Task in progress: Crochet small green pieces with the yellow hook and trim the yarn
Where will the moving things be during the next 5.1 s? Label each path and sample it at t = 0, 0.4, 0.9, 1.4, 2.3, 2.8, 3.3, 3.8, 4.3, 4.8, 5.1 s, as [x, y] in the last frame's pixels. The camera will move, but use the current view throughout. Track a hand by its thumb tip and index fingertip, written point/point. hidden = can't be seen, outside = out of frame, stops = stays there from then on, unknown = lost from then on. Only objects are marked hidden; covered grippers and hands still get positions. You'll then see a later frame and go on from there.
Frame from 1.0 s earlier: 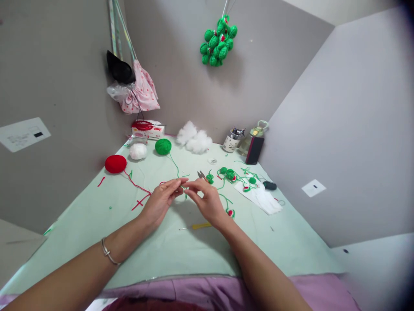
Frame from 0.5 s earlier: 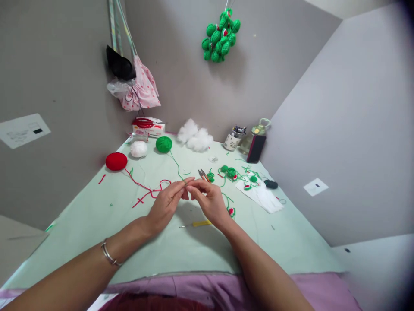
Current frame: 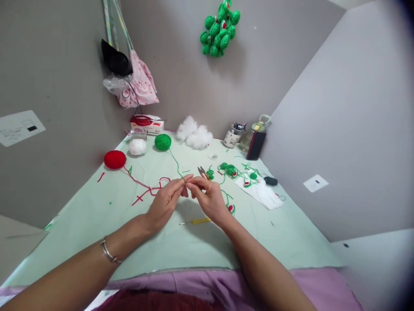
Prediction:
metal yarn needle: hidden hidden hidden hidden hidden [180, 181] [166, 179] hidden hidden hidden [115, 182]
length of green yarn: [182, 177] [183, 177] [186, 181] [185, 183] [185, 182] [183, 185] [184, 172] [176, 174] [169, 178] [166, 192] [133, 213]
left hand: [185, 186]/[193, 176] [185, 187]/[192, 176] [184, 186]/[194, 177] [184, 186]/[194, 178] [184, 186]/[193, 179] [184, 181]/[182, 183] [170, 176]/[166, 178] [188, 189]/[187, 187] [163, 198]/[169, 198] [169, 223]/[178, 226] [124, 193]/[129, 195]
right hand: [188, 184]/[184, 190] [189, 184]/[184, 190] [187, 183]/[184, 186] [187, 182]/[186, 187] [186, 181]/[188, 188] [186, 184]/[185, 188] [198, 176]/[195, 178] [190, 185]/[188, 188] [227, 176]/[223, 178] [210, 178]/[205, 177] [203, 167]/[199, 172]

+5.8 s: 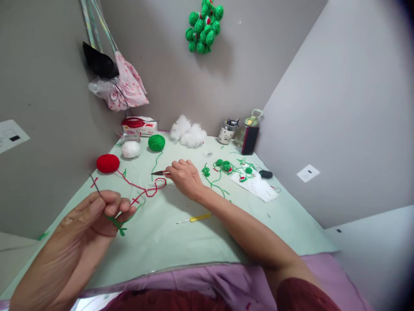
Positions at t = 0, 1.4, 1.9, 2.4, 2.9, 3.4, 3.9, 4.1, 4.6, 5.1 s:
orange thread snips: [163, 173] [187, 185] [187, 185] [186, 185] [185, 185] [185, 185] [190, 181] stops
yellow crochet hook: [201, 218] [201, 218] [201, 218] [201, 218] [201, 218] [201, 218] [201, 218] [201, 218] [225, 185] [236, 197]
green, white and red crochet piece: [227, 204] [227, 204] [227, 204] [223, 192] [190, 177] [225, 160] [249, 150] [263, 146] [269, 145] [261, 146]
red yarn strand: [148, 189] [148, 189] [148, 189] [148, 189] [148, 189] [148, 189] [163, 176] [151, 170] stops
left hand: [108, 192]/[114, 199] [194, 193]/[199, 189] unknown
right hand: [165, 174]/[168, 176] [260, 148]/[261, 154] [231, 190]/[230, 189] [225, 196]/[220, 194] [194, 183]/[194, 172] [226, 161]/[227, 161] [251, 151]/[251, 152] [264, 148]/[265, 149] [270, 147]/[270, 149] [264, 147]/[265, 149]

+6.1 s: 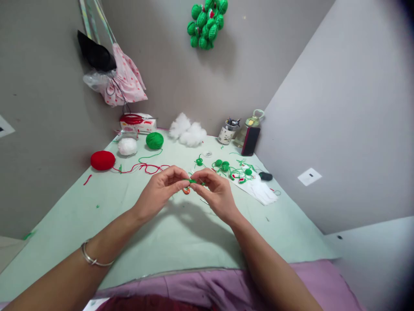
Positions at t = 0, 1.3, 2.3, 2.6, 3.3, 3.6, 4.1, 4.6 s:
green, white and red crochet piece: [191, 181] [184, 185] [186, 192] [187, 192] [186, 190] [184, 187] [182, 188] [180, 185]
left hand: [191, 181]/[189, 181] [188, 188]/[189, 186] [190, 194]/[193, 194] [191, 195]/[194, 195] [191, 192]/[190, 192] [188, 188]/[188, 189] [190, 190]/[188, 190] [188, 186]/[185, 187]
right hand: [191, 185]/[192, 181] [200, 181]/[194, 182] [201, 185]/[195, 189] [200, 186]/[194, 190] [196, 184]/[193, 185] [191, 189]/[186, 188] [191, 193]/[184, 194] [193, 182]/[192, 187]

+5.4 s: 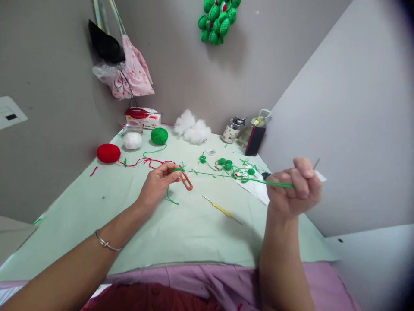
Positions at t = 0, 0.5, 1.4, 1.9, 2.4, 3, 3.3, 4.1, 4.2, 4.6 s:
green, white and red crochet piece: [177, 170] [183, 174] [192, 183] [189, 184] [192, 184] [194, 185] [194, 187] [195, 182] [194, 183] [192, 186]
metal yarn needle: [316, 165] [220, 168] hidden hidden hidden hidden hidden hidden hidden hidden
length of green yarn: [223, 176] [204, 187] [191, 192] [188, 193] [194, 194] [195, 192] [195, 195] [181, 205] stops
left hand: [184, 171]/[180, 171] [186, 175]/[182, 171] [193, 185]/[190, 184] [191, 185]/[190, 181] [192, 186]/[192, 186] stops
right hand: [307, 170]/[304, 177] [228, 169]/[223, 169] [195, 187]/[195, 182] [194, 187]/[189, 182] [196, 185]/[195, 184] [198, 182]/[197, 183] [199, 180]/[198, 186] [199, 179]/[196, 180] [198, 180]/[195, 181] [195, 185]/[195, 188]

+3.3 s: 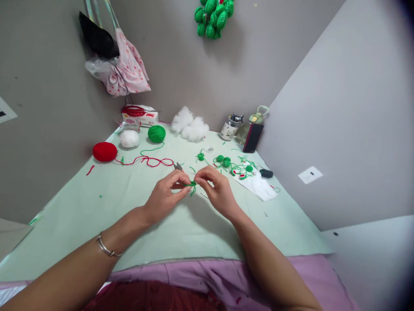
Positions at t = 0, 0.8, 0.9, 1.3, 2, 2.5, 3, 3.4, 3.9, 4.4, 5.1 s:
green, white and red crochet piece: [191, 184] [192, 179] [192, 180] [190, 183] [190, 184] [190, 185] [190, 184] [187, 186] [189, 184] [187, 180] [184, 178]
length of green yarn: [193, 192] [178, 202] [178, 202] [178, 204] [178, 205] [182, 206] [183, 207] [183, 208] [187, 205] [184, 204] [183, 199]
left hand: [191, 187]/[190, 187] [190, 183]/[189, 184] [190, 184]/[190, 184] [189, 185]/[189, 185] [189, 185]/[190, 184] [189, 182]/[188, 187] [190, 184]/[184, 187] [190, 185]/[187, 184] [194, 186]/[190, 183] [191, 182]/[189, 179] [188, 179]/[187, 176]
right hand: [197, 177]/[196, 183] [197, 176]/[194, 177] [195, 177]/[193, 178] [193, 182]/[192, 185] [191, 181]/[194, 183] [193, 181]/[195, 184] [193, 184]/[195, 186] [188, 188]/[188, 186] [194, 183]/[194, 183] [185, 187]/[193, 187] [189, 187]/[190, 195]

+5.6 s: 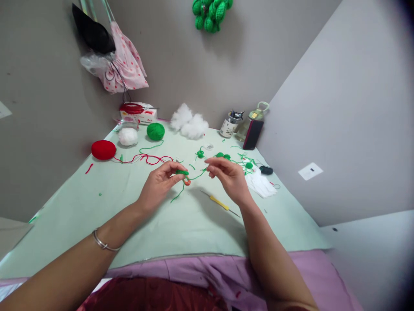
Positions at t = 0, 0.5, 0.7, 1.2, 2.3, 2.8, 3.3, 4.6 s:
green, white and red crochet piece: [182, 173] [185, 178] [186, 179] [187, 181] [185, 179] [185, 180] [185, 184] [191, 194]
metal yarn needle: [207, 168] [197, 176] [197, 177] [197, 180] hidden hidden hidden hidden
length of green yarn: [194, 178] [191, 185] [191, 185] [191, 189] [168, 202] [168, 201] [166, 205] [200, 178]
left hand: [185, 174]/[186, 172] [189, 178]/[190, 177] [189, 179]/[191, 178] [190, 181]/[192, 182] [191, 178]/[186, 179] [190, 180]/[187, 181] [193, 186]/[188, 185] [194, 195]/[187, 191]
right hand: [209, 166]/[205, 163] [206, 173]/[199, 176] [205, 174]/[198, 177] [205, 176]/[199, 179] [189, 185]/[192, 183] [191, 179]/[193, 180] [190, 184]/[187, 188] [221, 153]/[220, 159]

